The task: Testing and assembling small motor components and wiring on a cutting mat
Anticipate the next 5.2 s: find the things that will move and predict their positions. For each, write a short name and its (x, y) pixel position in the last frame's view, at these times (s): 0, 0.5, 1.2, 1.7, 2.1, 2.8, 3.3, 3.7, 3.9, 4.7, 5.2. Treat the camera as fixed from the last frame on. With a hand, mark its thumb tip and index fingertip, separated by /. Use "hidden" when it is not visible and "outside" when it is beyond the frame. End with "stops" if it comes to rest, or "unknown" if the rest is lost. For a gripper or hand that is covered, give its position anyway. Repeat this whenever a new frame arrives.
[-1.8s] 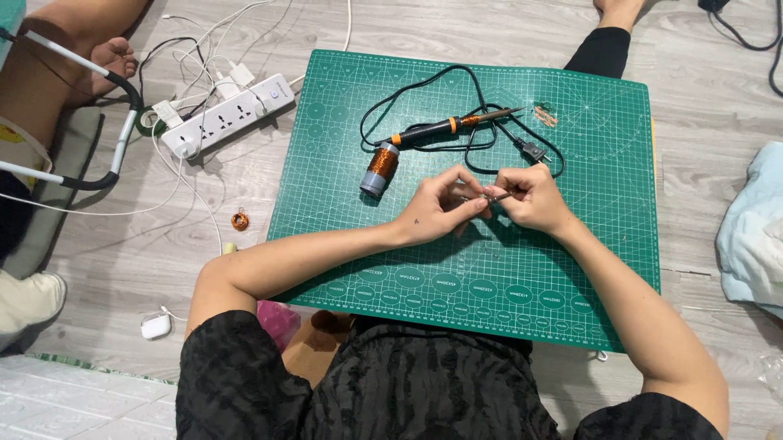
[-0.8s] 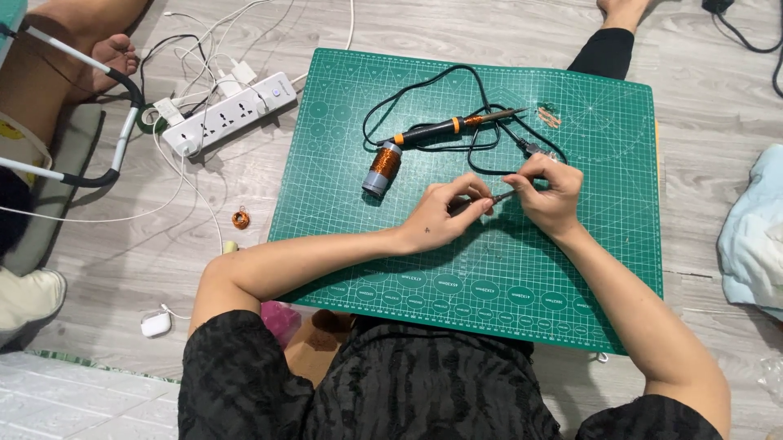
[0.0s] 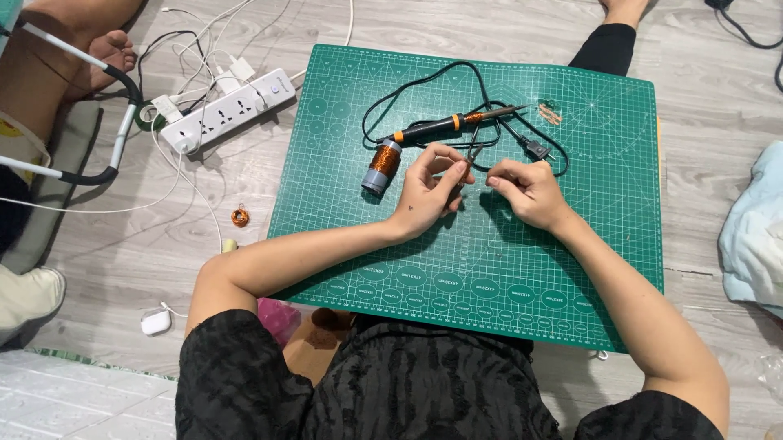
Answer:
small brown screwdriver wound with copper wire: (458, 181) (478, 206) (477, 216) (480, 215) (479, 210) (456, 177) (456, 180) (455, 178) (444, 184) (436, 188) (435, 189)
left hand: (459, 162)/(462, 160) (486, 202)/(491, 200) (490, 220)/(491, 198) (492, 216)/(496, 209) (489, 209)/(493, 208) (457, 159)/(460, 157) (461, 157)/(473, 160) (457, 156)/(468, 169) (451, 151)/(465, 162) (442, 150)/(457, 161) (443, 149)/(456, 160)
right hand: (493, 177)/(485, 181) (489, 179)/(483, 183) (491, 181)/(493, 187) (496, 182)/(506, 185) (502, 180)/(508, 188) (489, 184)/(481, 183) (489, 181)/(484, 182) (490, 175)/(487, 177) (492, 175)/(488, 181) (469, 193)/(465, 191) (466, 196)/(461, 190)

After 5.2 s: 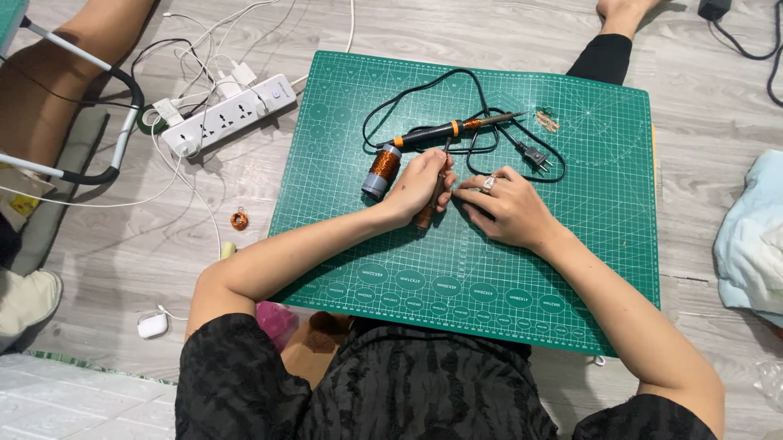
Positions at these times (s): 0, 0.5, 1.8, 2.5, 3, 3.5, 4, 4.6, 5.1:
left hand: (441, 153)/(453, 165) (430, 148)/(443, 153) (441, 152)/(455, 162) (427, 144)/(439, 149) (434, 148)/(448, 155) (430, 147)/(445, 154) (423, 144)/(436, 149) (427, 145)/(441, 152) (430, 146)/(443, 152)
right hand: (463, 200)/(459, 194) (457, 219)/(469, 222) (458, 206)/(458, 198) (476, 215)/(463, 215) (476, 186)/(477, 183) (451, 210)/(450, 215) (468, 237)/(460, 235) (485, 175)/(469, 165) (459, 207)/(448, 206)

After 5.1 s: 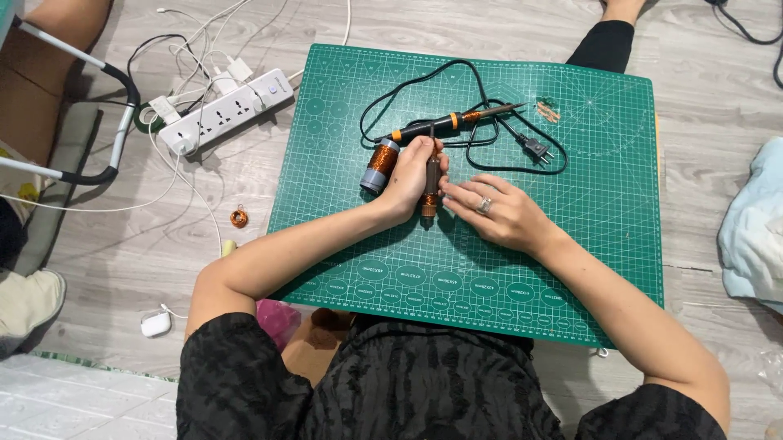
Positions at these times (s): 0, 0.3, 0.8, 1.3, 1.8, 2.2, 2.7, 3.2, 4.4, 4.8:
small brown screwdriver wound with copper wire: (431, 183) (431, 184) (432, 185) (434, 185) (447, 185) (450, 187) (470, 209) (473, 215) (464, 202) (472, 220)
left hand: (428, 139)/(442, 146) (422, 138)/(435, 143) (429, 139)/(444, 148) (438, 140)/(448, 152) (459, 160)/(465, 174) (456, 162)/(463, 176) (481, 207)/(481, 194) (486, 220)/(486, 200) (477, 193)/(474, 198) (488, 224)/(487, 211)
right hand: (459, 202)/(447, 200) (454, 203)/(458, 208) (519, 178)/(526, 184) (595, 133)/(588, 145) (563, 157)/(552, 161) (482, 181)/(476, 177) (486, 187)/(481, 182) (490, 188)/(497, 191) (492, 201)/(483, 198) (491, 194)/(493, 191)

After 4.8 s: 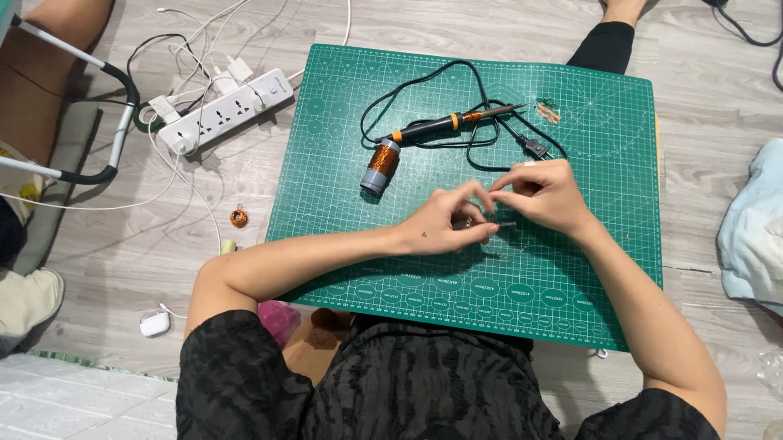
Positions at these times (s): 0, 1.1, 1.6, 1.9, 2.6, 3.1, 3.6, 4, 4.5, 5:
small brown screwdriver wound with copper wire: (473, 221) (453, 192) (472, 214) (475, 219) (457, 194) (460, 198) (474, 217) (478, 223) (465, 206) (459, 200)
left hand: (490, 225)/(488, 212) (464, 174)/(463, 176) (489, 212)/(484, 193) (493, 222)/(493, 214) (469, 177)/(468, 176) (474, 182)/(472, 183) (492, 215)/(485, 194) (499, 225)/(494, 189) (484, 198)/(478, 197) (473, 183)/(471, 185)

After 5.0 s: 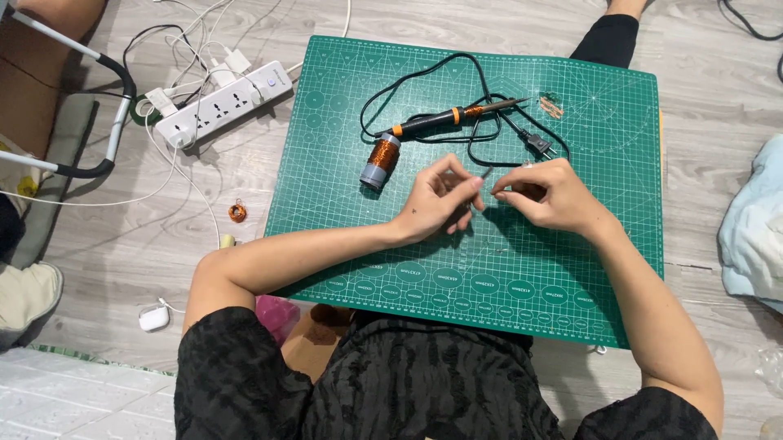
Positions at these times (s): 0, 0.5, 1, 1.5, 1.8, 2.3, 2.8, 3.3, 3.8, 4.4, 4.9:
small brown screwdriver wound with copper wire: (461, 197) (478, 218) (467, 201) (469, 206) (477, 212) (477, 213) (456, 188) (475, 211) (478, 213) (463, 192) (478, 212)
left hand: (475, 179)/(473, 182) (498, 220)/(488, 193) (486, 197)/(482, 192) (485, 200)/(482, 201) (494, 216)/(482, 183) (496, 218)/(491, 214) (473, 174)/(471, 177) (494, 215)/(482, 177) (497, 221)/(493, 215) (478, 190)/(477, 179) (492, 216)/(491, 209)
right hand: (503, 193)/(497, 192) (491, 188)/(509, 186) (497, 192)/(523, 199) (503, 193)/(501, 196) (491, 194)/(501, 193) (495, 191)/(523, 191) (497, 194)/(500, 198) (494, 193)/(504, 191) (498, 195)/(518, 192) (500, 195)/(507, 204) (492, 198)/(493, 199)

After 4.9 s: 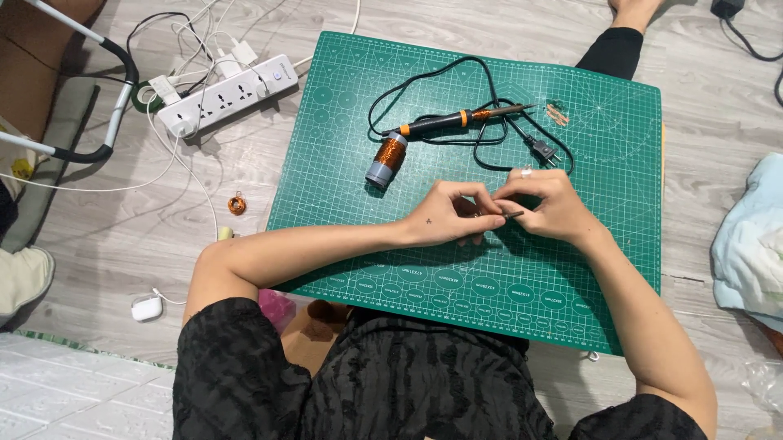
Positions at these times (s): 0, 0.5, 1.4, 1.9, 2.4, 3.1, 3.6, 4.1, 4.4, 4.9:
small brown screwdriver wound with copper wire: (481, 215) (482, 220) (468, 200) (464, 196) (467, 197) (467, 201) (465, 199) (462, 190) (463, 189) (477, 205)
left hand: (495, 220)/(494, 213) (499, 229)/(495, 219) (487, 193)/(486, 190) (485, 189)/(479, 187) (488, 192)/(481, 190) (488, 197)/(483, 193) (487, 196)/(482, 192) (486, 182)/(480, 181) (485, 180)/(481, 179) (498, 204)/(495, 195)
right hand: (495, 202)/(496, 203) (499, 202)/(519, 198) (501, 195)/(498, 199) (512, 212)/(503, 210) (406, 419)/outside outside (404, 430)/(425, 439) (489, 206)/(493, 182) (493, 193)/(487, 189) (510, 195)/(502, 194)

